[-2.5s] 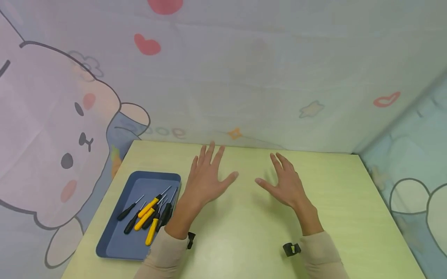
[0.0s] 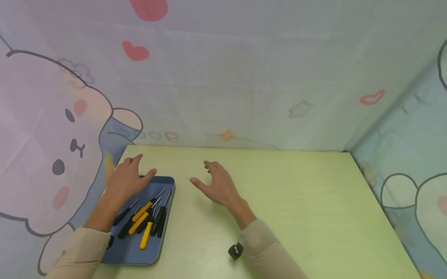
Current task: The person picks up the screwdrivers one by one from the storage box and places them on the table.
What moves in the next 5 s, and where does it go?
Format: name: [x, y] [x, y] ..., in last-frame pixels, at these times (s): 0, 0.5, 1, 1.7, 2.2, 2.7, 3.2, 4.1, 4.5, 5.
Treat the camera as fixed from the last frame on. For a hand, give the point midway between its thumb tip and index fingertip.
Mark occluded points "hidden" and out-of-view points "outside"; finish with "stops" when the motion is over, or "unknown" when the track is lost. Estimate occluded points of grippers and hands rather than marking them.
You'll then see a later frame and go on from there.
blue plastic tray: [135, 221] [135, 221] [135, 221] [135, 220] [135, 220] [135, 220] [137, 220] [145, 212] [157, 209] [175, 205]
left hand: [151, 162] [136, 172] [128, 178] [127, 181] [127, 183] [127, 187] [128, 188] [136, 182] [141, 181] [155, 180]
right hand: [198, 169] [187, 177] [179, 191] [170, 207] [168, 210] [168, 212] [169, 211] [180, 208] [191, 204] [205, 199]

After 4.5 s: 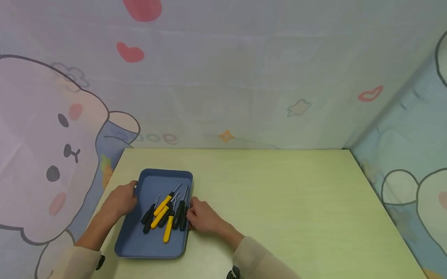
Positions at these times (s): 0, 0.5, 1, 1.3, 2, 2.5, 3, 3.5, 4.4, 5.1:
blue plastic tray: [156, 213] [174, 208] [186, 206] [192, 204] [207, 201] [220, 200] [232, 197] [240, 197] stops
left hand: [139, 184] [153, 183] [163, 182] [168, 181] [182, 179] [194, 177] [206, 174] [212, 174] [216, 173] [216, 174]
right hand: [190, 207] [205, 201] [214, 197] [219, 196] [232, 193] [244, 192] [255, 190] [261, 190] stops

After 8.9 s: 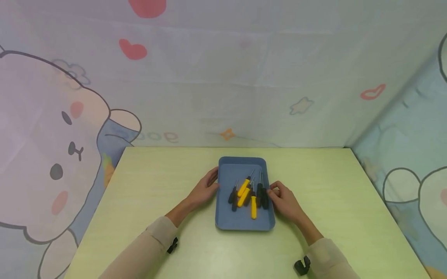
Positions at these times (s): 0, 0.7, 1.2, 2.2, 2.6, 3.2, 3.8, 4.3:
right hand: [264, 187] [264, 184] [259, 179] [251, 183] [247, 184] [243, 185] [244, 187] [244, 191]

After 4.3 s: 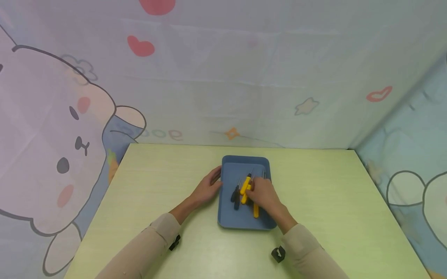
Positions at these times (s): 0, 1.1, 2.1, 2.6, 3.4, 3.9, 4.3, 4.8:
yellow-handled screwdriver: [247, 193] [245, 188] [240, 184] [240, 183] [244, 184] [248, 185] [252, 183] [257, 182]
right hand: [247, 190] [243, 183] [238, 184] [238, 181] [241, 181] [245, 182] [249, 181] [254, 181]

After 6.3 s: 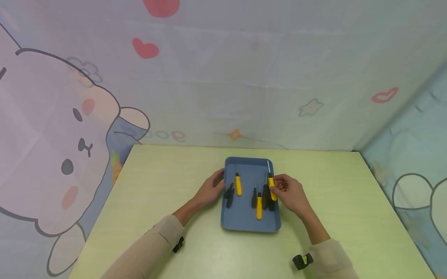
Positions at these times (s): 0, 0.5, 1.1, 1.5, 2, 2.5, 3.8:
yellow-handled screwdriver: [272, 183] [279, 182] [279, 186] [279, 189] [280, 189] stops
right hand: [267, 181] [274, 181] [275, 185] [275, 188] stops

